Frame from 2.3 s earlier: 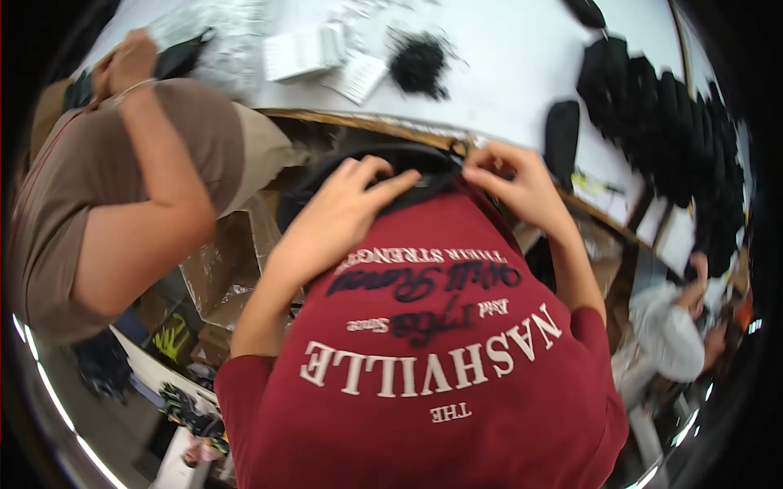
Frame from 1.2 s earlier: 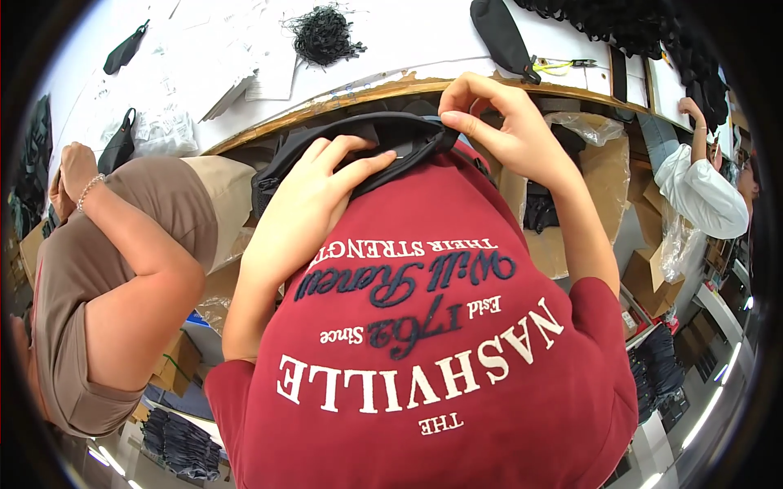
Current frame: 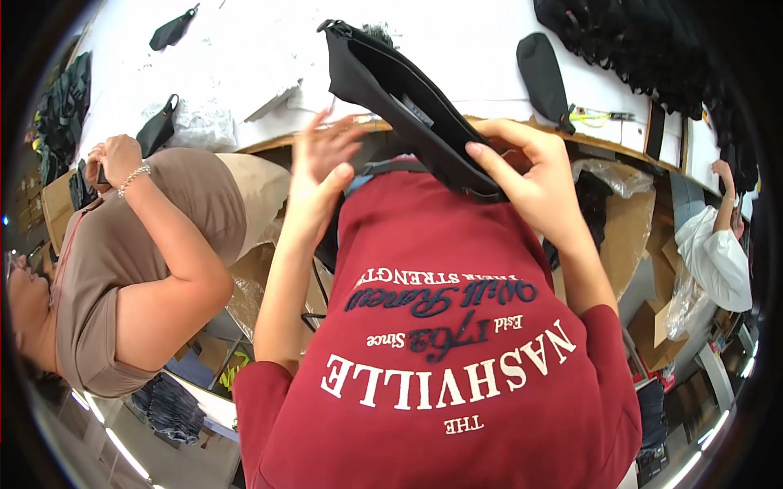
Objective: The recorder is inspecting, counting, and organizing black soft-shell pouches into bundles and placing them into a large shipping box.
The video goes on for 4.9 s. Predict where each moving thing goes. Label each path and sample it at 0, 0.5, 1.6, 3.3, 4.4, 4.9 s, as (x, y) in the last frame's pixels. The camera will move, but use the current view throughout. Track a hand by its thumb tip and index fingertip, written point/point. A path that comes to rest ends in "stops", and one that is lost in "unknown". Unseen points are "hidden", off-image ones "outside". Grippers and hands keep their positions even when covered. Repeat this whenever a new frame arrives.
black zippered pouch: (410, 110) (501, 103) (546, 98) (527, 98) (580, 95) (465, 87)
black zippered pouch: (542, 77) (542, 77) (542, 77) (542, 77) (530, 76) (469, 41)
left hand: (349, 166)/(328, 107) (512, 91)/(505, 64) outside (465, 42)/(471, 44) (526, 84)/(504, 79) (462, 58)/(421, 41)
right hand: (476, 151)/(465, 134) (586, 39)/(572, 3) (621, 163)/(628, 153) (602, 153)/(608, 110) (618, 115)/(614, 104) (483, 99)/(485, 85)

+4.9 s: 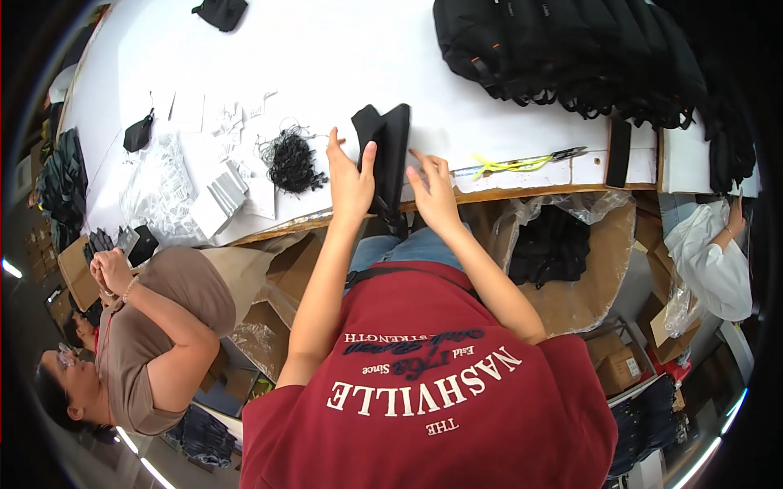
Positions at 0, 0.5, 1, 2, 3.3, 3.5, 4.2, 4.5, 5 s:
black zippered pouch: (393, 159) (380, 126) (386, 148) (343, 162) stops
black zippered pouch: (368, 132) (351, 128) (351, 129) (325, 166) stops
black zippered pouch: (467, 37) (467, 37) (467, 12) (423, 131) (383, 147) stops
black zippered pouch: hidden hidden hidden (471, 38) (503, 121) (470, 123) (439, 121) stops
black zippered pouch: hidden hidden hidden (449, 32) (449, 32) (449, 32) (444, 22) (479, 35) (469, 127)
left hand: (373, 143)/(337, 129) (376, 142)/(364, 116) (387, 143)/(371, 115) (426, 155)/(410, 120) (447, 153)/(437, 116) (449, 154)/(441, 117) unknown
right hand: (404, 175)/(411, 153) (379, 162)/(384, 134) (469, 50)/(468, 20) (444, 160)/(436, 138) (519, 135)/(515, 109) (485, 144)/(477, 116) (429, 64)/(435, 24) (474, 77)/(494, 43) (529, 57)/(537, 25)

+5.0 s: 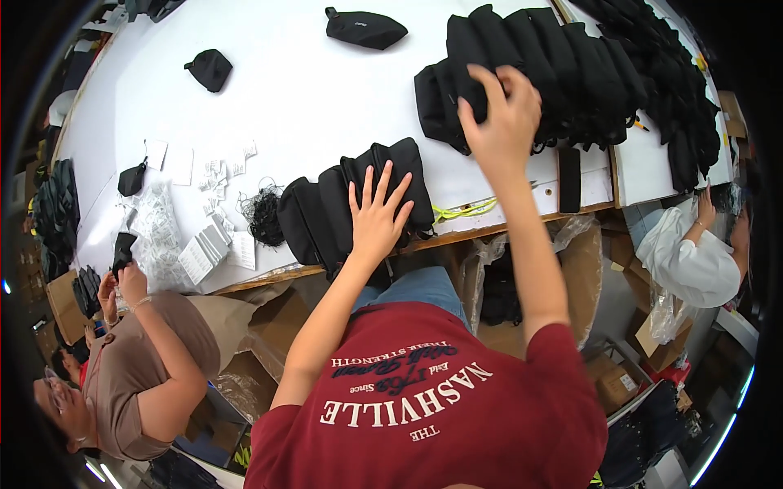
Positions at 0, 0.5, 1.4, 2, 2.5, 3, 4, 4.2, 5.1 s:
black zippered pouch: (469, 64) (499, 96) (444, 192) (444, 192) (444, 192) (444, 192) hidden hidden hidden
black zippered pouch: hidden hidden (583, 64) (582, 54) (445, 166) (442, 170) hidden hidden hidden
black zippered pouch: hidden hidden (607, 72) (602, 60) (473, 174) (500, 176) hidden hidden hidden
bundle of black pouches: hidden hidden hidden hidden hidden hidden (373, 208) (371, 207) (384, 225)
right hand: (467, 108)/(471, 78) (519, 115)/(517, 78) (538, 85)/(558, 52) (596, 71)/(604, 59) (466, 210)/(473, 192) (510, 193)/(509, 168) (459, 187)/(470, 177) (450, 187)/(473, 172) (430, 245)/(441, 224)

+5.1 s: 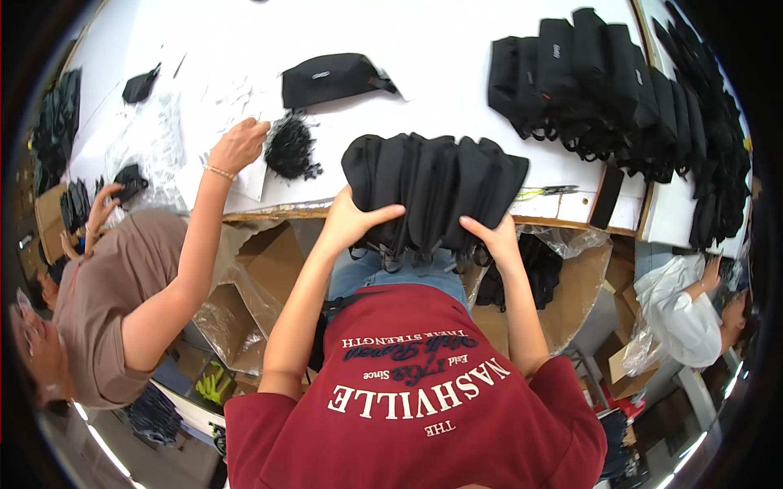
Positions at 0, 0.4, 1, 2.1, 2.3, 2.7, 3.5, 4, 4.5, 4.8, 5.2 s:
bundle of black pouches: (431, 189) (273, 321) (223, 355) (262, 300) (259, 303) (253, 309) hidden hidden hidden hidden hidden
black zippered pouch: hidden hidden hidden hidden hidden hidden hidden hidden (650, 65) (678, 72) (567, 111)
black zippered pouch: hidden hidden hidden hidden hidden hidden hidden hidden (696, 116) (726, 138) (543, 135)
left hand: (398, 212)/(381, 184) (315, 305)/(301, 274) (251, 346)/(259, 340) (273, 301)/(273, 312) (277, 299)/(275, 308) (280, 309)/(277, 309) (289, 309)/(293, 302) (324, 257)/(333, 251) (576, 45)/(538, 21) (583, 43)/(554, 2) (417, 140)/(409, 101)
right hand: (462, 219)/(475, 199) (383, 280)/(400, 239) (247, 324)/(245, 302) (265, 283)/(255, 266) (267, 281)/(257, 264) (272, 289)/(264, 282) (341, 292)/(336, 288) (450, 224)/(452, 221) (611, 92)/(634, 73) (670, 157)/(687, 139) (463, 173)/(452, 146)

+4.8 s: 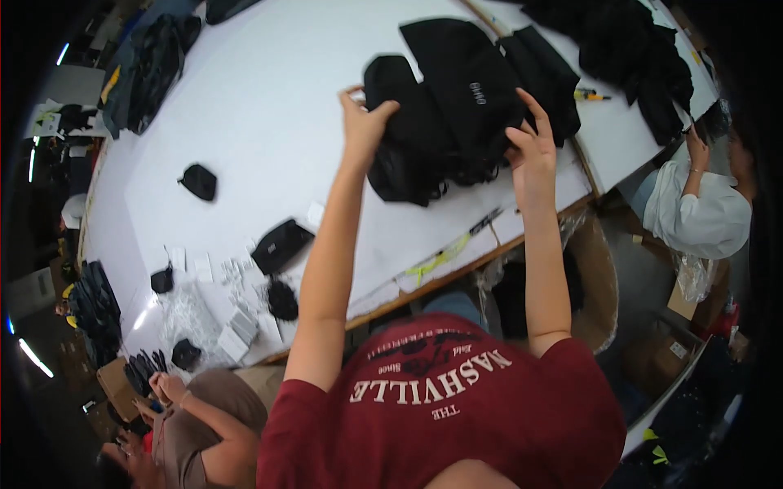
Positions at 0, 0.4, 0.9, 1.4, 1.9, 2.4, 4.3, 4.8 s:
black zippered pouch: (391, 95) (336, 245) (342, 252) (338, 252) (337, 253) (335, 287) stops
black zippered pouch: (462, 86) (348, 249) (318, 266) (307, 284) (308, 286) (317, 282) stops
black zippered pouch: hidden (401, 132) (401, 132) (399, 127) (377, 244) (359, 261) stops
black zippered pouch: hidden (385, 166) (385, 166) (385, 166) (385, 166) (381, 162) (364, 250) (364, 250)
left hand: (397, 103)/(361, 87) (348, 261)/(325, 240) (374, 264)/(337, 247) (371, 261)/(335, 246) (376, 256)/(339, 242) (386, 255)/(341, 239) (375, 261)/(322, 260) (392, 250)/(338, 248)
right hand: (509, 130)/(518, 90) (396, 262)/(381, 246) (387, 269)/(381, 251) (409, 153)/(411, 118) (395, 278)/(387, 230) (383, 186)/(376, 157) (381, 203)/(373, 181) (397, 171)/(387, 141)

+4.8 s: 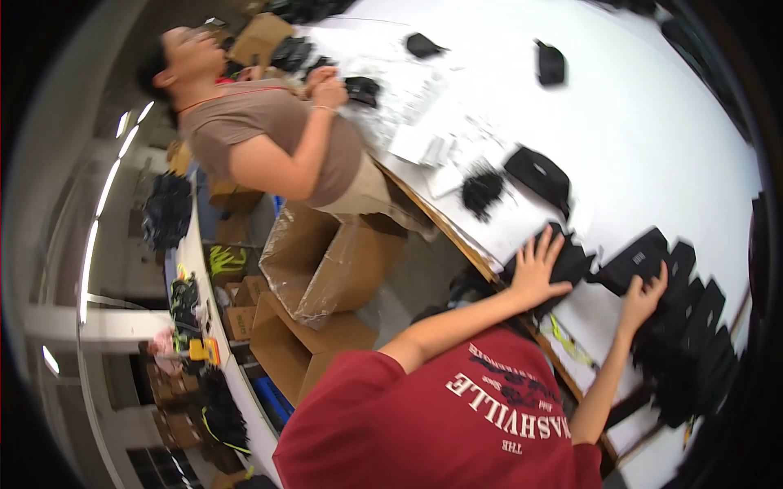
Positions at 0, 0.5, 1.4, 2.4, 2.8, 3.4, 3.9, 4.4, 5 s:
black zippered pouch: (633, 260) (581, 283) (590, 283) stops
black zippered pouch: (685, 286) (685, 286) (666, 290) (596, 305) hidden hidden hidden hidden hidden
black zippered pouch: hidden hidden hidden (653, 284) (659, 280) (659, 278) (647, 296) (600, 315) (587, 306)
right hand: (636, 275)/(657, 259) (564, 286)/(592, 285) (654, 294)/(671, 284) (571, 321)/(585, 301) (629, 272)/(660, 261) (642, 287)/(666, 274) (631, 307)/(650, 307) (578, 335)/(599, 328) (577, 332)/(584, 332)

